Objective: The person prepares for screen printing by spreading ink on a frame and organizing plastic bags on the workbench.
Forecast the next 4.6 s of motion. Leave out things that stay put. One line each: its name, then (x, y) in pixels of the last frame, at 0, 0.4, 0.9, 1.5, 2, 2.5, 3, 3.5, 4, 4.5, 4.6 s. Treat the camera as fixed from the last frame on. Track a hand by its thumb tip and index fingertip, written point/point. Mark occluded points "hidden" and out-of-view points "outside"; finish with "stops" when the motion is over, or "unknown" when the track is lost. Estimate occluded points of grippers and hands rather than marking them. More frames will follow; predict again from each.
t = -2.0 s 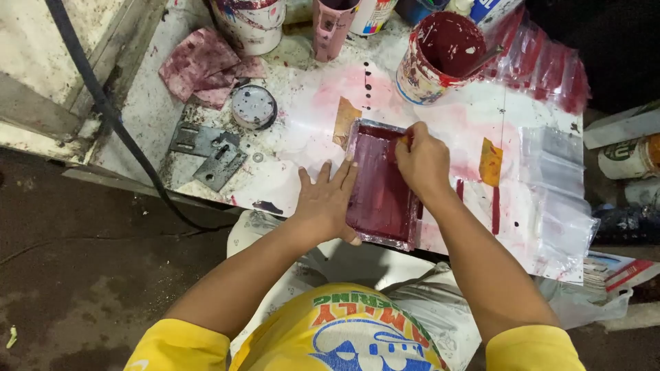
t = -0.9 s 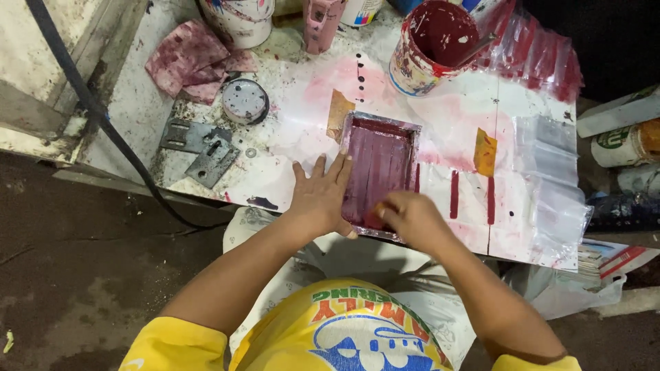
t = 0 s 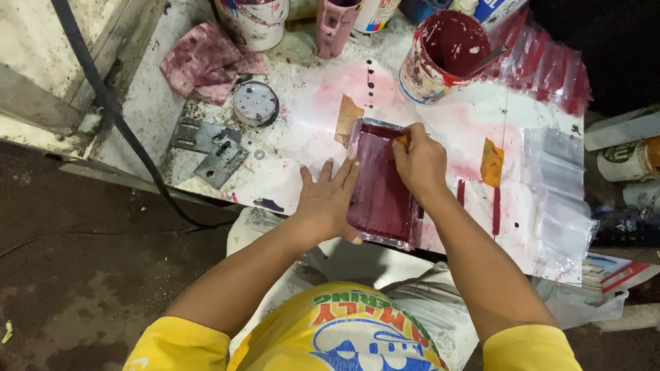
small orange squeegee: (401, 141) (400, 141) (393, 135) (379, 223) (404, 141) (400, 139) (401, 141) (412, 140) (403, 141) (394, 229) (392, 223)
right hand: (396, 146)/(404, 138) (399, 145)/(403, 135) (393, 135)/(396, 139) (383, 223)/(390, 225) (408, 145)/(416, 137) (397, 143)/(406, 135) (401, 144)/(407, 138) (412, 140)/(421, 126) (409, 139)/(410, 144) (397, 228)/(404, 232) (394, 224)/(406, 224)

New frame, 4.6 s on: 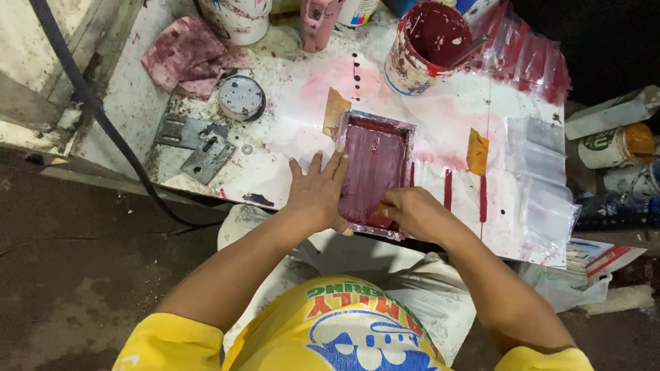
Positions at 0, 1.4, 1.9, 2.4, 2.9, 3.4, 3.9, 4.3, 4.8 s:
small orange squeegee: (382, 213) (384, 128) (379, 125) (381, 140) (372, 217) (389, 145) (387, 133) (385, 131) (383, 125)
right hand: (383, 215)/(395, 215) (390, 134)/(389, 126) (385, 127)/(385, 126) (379, 139)/(386, 141) (374, 217)/(381, 218) (387, 148)/(388, 144) (383, 136)/(392, 129) (384, 136)/(391, 133) (389, 130)/(389, 120)

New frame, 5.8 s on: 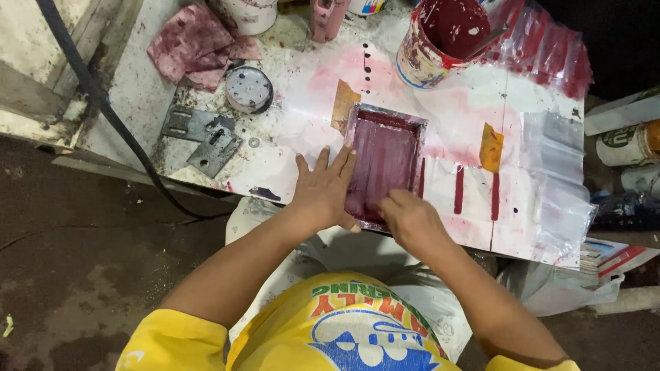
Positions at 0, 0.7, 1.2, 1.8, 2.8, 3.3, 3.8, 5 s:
small orange squeegee: (377, 211) (400, 141) (397, 133) (397, 126) (379, 219) (389, 170) (397, 143) (387, 148)
right hand: (383, 208)/(389, 216) (402, 143)/(411, 133) (392, 138)/(401, 127) (394, 132)/(402, 122) (381, 216)/(391, 224) (395, 170)/(395, 162) (395, 146)/(405, 138) (388, 151)/(393, 155)

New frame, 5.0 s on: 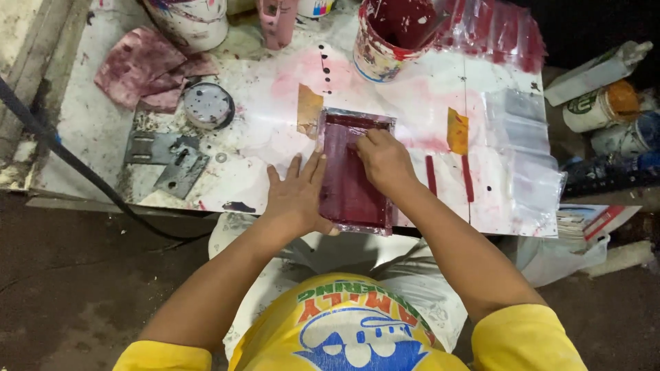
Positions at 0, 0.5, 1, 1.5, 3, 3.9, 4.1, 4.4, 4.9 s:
small orange squeegee: (358, 145) (357, 218) (370, 188) (359, 201) (358, 206) (356, 224) (356, 224) (356, 224) (345, 226)
left hand: (335, 233)/(323, 162) (336, 233)/(323, 162) (336, 235)/(322, 163) (335, 231)/(321, 163) (336, 232)/(320, 161) (324, 180)/(306, 151) (320, 169)/(302, 159) (328, 172)/(306, 171) (314, 166)/(306, 177)
right hand: (358, 148)/(364, 151) (356, 218)/(364, 227) (373, 190)/(376, 179) (362, 201)/(362, 193) (362, 200)/(358, 196) (497, 199)/(500, 189) (494, 196)/(491, 183) (491, 195)/(478, 191) (495, 203)/(478, 188)

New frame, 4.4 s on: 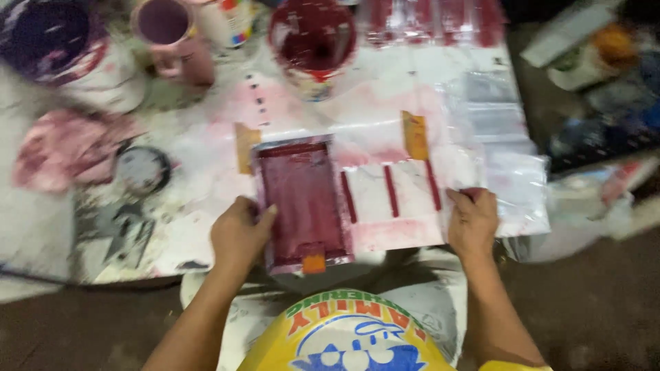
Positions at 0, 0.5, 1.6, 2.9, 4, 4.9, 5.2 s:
small orange squeegee: (312, 262) (302, 266) (190, 231) (184, 241) stops
screen printing frame with maroon ink: (302, 204) (305, 202) (181, 175) (176, 183) stops
clear plastic bag strip with four maroon stripes: (373, 192) (373, 192) (373, 192) (373, 192) (371, 199) (372, 204) (374, 209)
left hand: (277, 211)/(257, 212) (260, 208)/(256, 220) (134, 182)/(120, 187) (285, 207)/(271, 188) (289, 197)/(286, 203) (287, 197)/(286, 198) (289, 197)/(287, 195)

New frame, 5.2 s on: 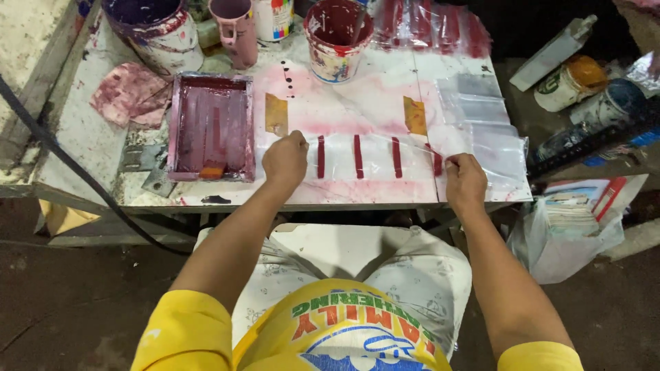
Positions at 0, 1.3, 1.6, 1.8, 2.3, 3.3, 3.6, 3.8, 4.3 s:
clear plastic bag strip with four maroon stripes: (376, 157) outside (455, 9) (450, 8) (445, 12) outside outside outside outside
left hand: (304, 147)/(303, 147) outside outside outside outside (293, 62)/(286, 48) (274, 105)/(263, 94) (270, 114)/(260, 104) (283, 131)/(275, 122)
right hand: (452, 162)/(450, 162) (523, 27)/(521, 28) (506, 26)/(505, 29) (501, 24)/(500, 26) (492, 23)/(489, 22) (387, 8)/outside (377, 9)/(391, 6) (383, 17)/(384, 21) (384, 23)/(376, 22)

